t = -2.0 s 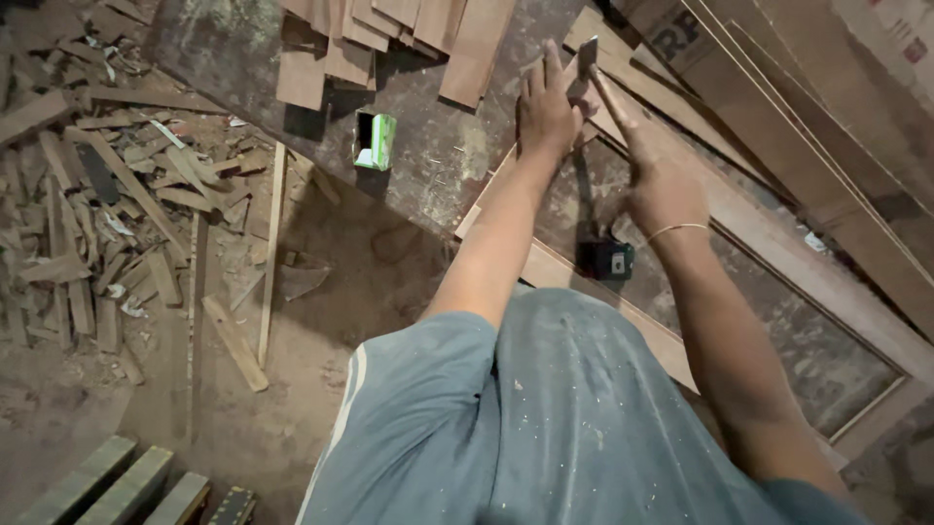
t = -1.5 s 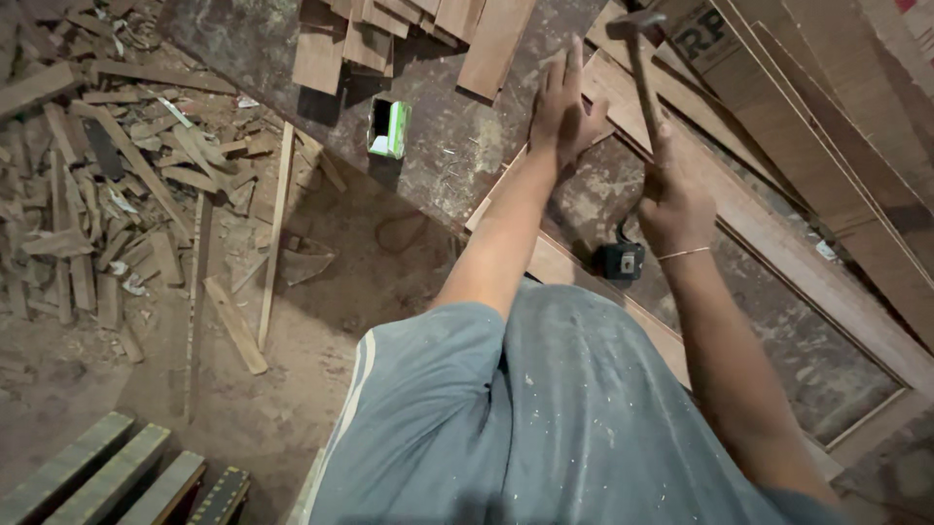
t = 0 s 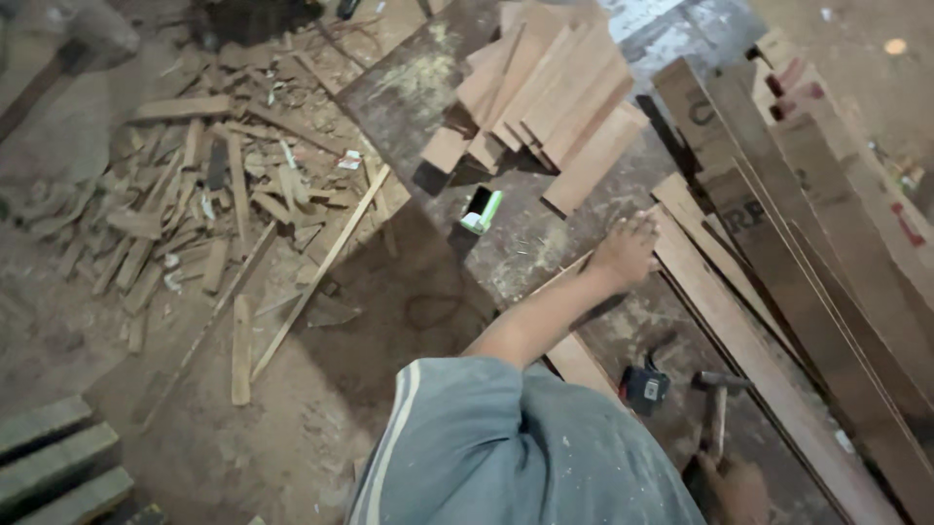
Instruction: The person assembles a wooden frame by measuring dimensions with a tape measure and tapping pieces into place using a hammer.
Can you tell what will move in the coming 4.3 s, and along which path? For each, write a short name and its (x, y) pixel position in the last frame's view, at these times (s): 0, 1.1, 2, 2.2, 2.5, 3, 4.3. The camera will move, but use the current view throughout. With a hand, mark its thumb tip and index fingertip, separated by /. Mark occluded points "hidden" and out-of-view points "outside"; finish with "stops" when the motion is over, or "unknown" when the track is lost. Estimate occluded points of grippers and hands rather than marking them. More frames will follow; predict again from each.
wooden-handled hammer: (715, 417) (716, 428) outside (834, 524) outside outside outside
left hand: (657, 265)/(654, 231) (566, 280)/(570, 277) (819, 458)/(828, 461) (818, 456)/(834, 464) (811, 456)/(828, 460) (671, 300)/(666, 294) (533, 226)/(535, 214)
right hand: (698, 449)/(716, 454) (695, 476)/(729, 465) outside outside outside outside outside

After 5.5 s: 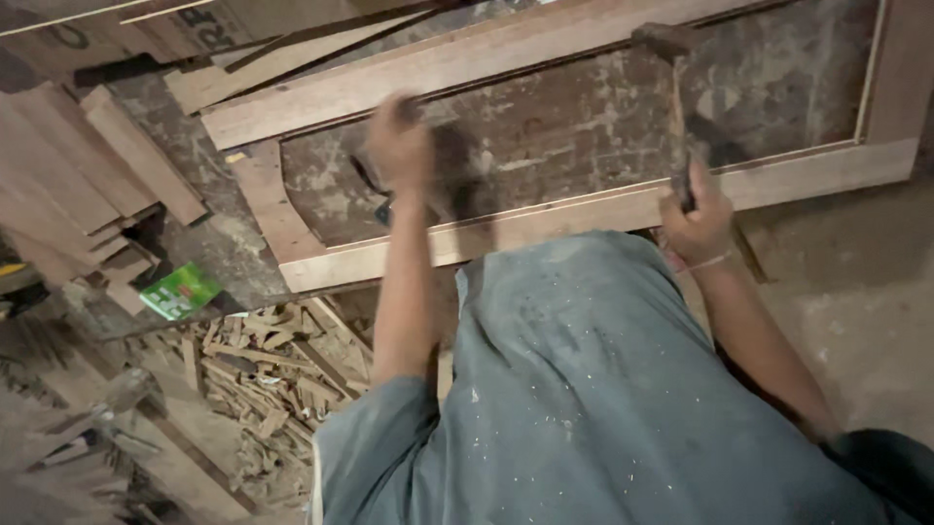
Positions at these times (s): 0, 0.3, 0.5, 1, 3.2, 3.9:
wooden-handled hammer: (677, 108) (649, 80) (640, 69) (638, 72) (662, 80) (692, 97)
black tape measure: (385, 214) (385, 214) (385, 214) (385, 214) (385, 214) (493, 216)
left hand: (412, 125)/(407, 98) (579, 21)/(583, 9) (577, 28)/(586, 8) (576, 31)/(583, 8) unknown
right hand: (667, 187)/(692, 147) (663, 158)/(678, 106) (661, 147)/(666, 100) (663, 149)/(668, 102) (681, 158)/(693, 113) (499, 244)/(470, 213)

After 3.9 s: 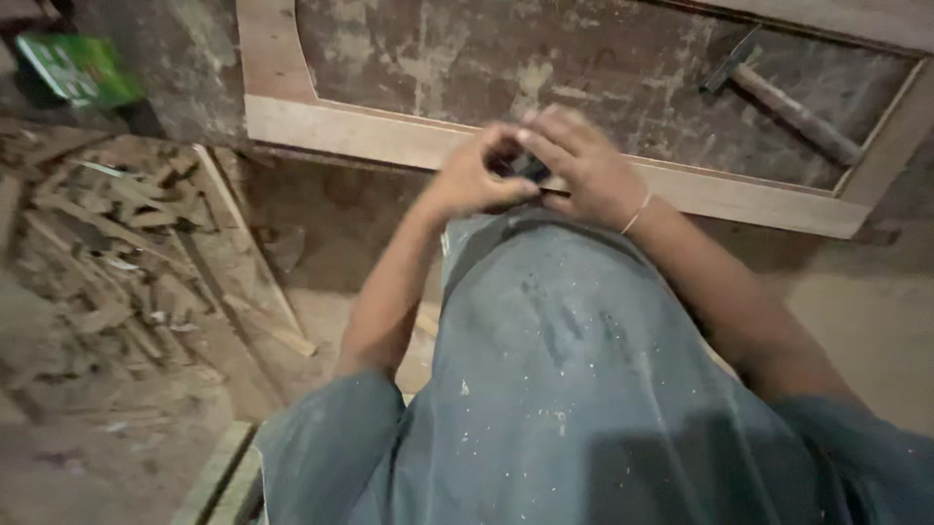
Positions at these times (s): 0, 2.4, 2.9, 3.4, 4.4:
wooden-handled hammer: (778, 101) (778, 101) (778, 101) (778, 101) (746, 98)
black tape measure: (522, 163) (492, 229) (488, 223) (471, 230) (701, 117)
left hand: (521, 181)/(512, 135) (505, 204)/(508, 209) (502, 199)/(496, 206) (492, 209)/(487, 208) outside

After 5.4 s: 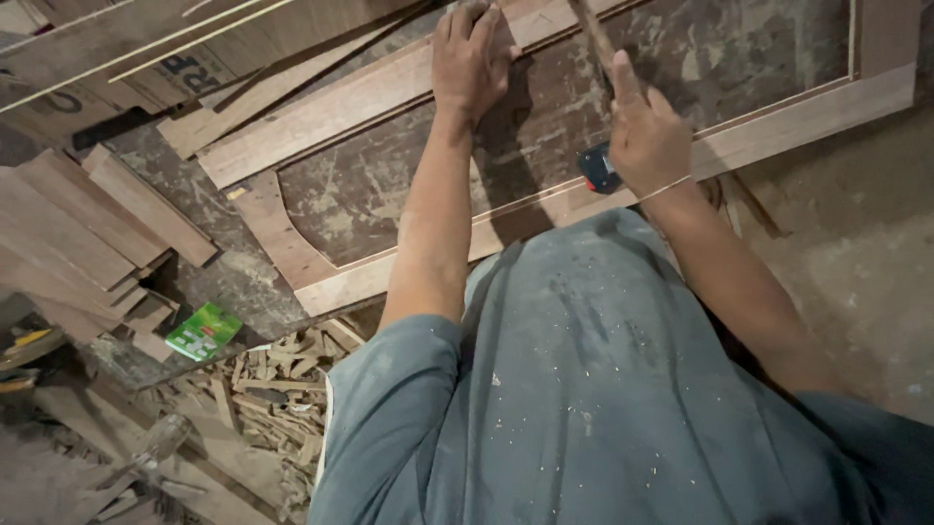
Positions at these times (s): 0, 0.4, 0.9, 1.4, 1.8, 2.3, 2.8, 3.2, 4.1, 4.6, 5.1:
wooden-handled hammer: (600, 41) (613, 39) (592, 58) (592, 52) (592, 42) (626, 44) (592, 39) (603, 35) (606, 11) (557, 62) (292, 175)
black tape measure: (600, 168) (600, 168) (600, 168) (600, 168) (600, 168) (600, 168) (600, 168) (600, 168) (600, 168) (514, 171) (212, 344)
left hand: (512, 51)/(496, 7) (510, 48)/(498, 5) (517, 51)/(501, 4) (513, 48)/(496, 5) (508, 42)/(500, 27) (502, 43)/(490, 20) (504, 42)/(490, 20) (491, 46)/(482, 17) (508, 92)/(476, 35) (536, 166)/(529, 129) (271, 307)/(236, 307)
right hand: (616, 112)/(617, 57) (622, 110)/(629, 64) (618, 118)/(614, 72) (610, 111)/(614, 55) (614, 102)/(620, 52) (624, 97)/(629, 50) (617, 94)/(611, 51) (629, 92)/(623, 42) (640, 69)/(620, 17) (591, 100)/(596, 46) (343, 163)/(326, 145)

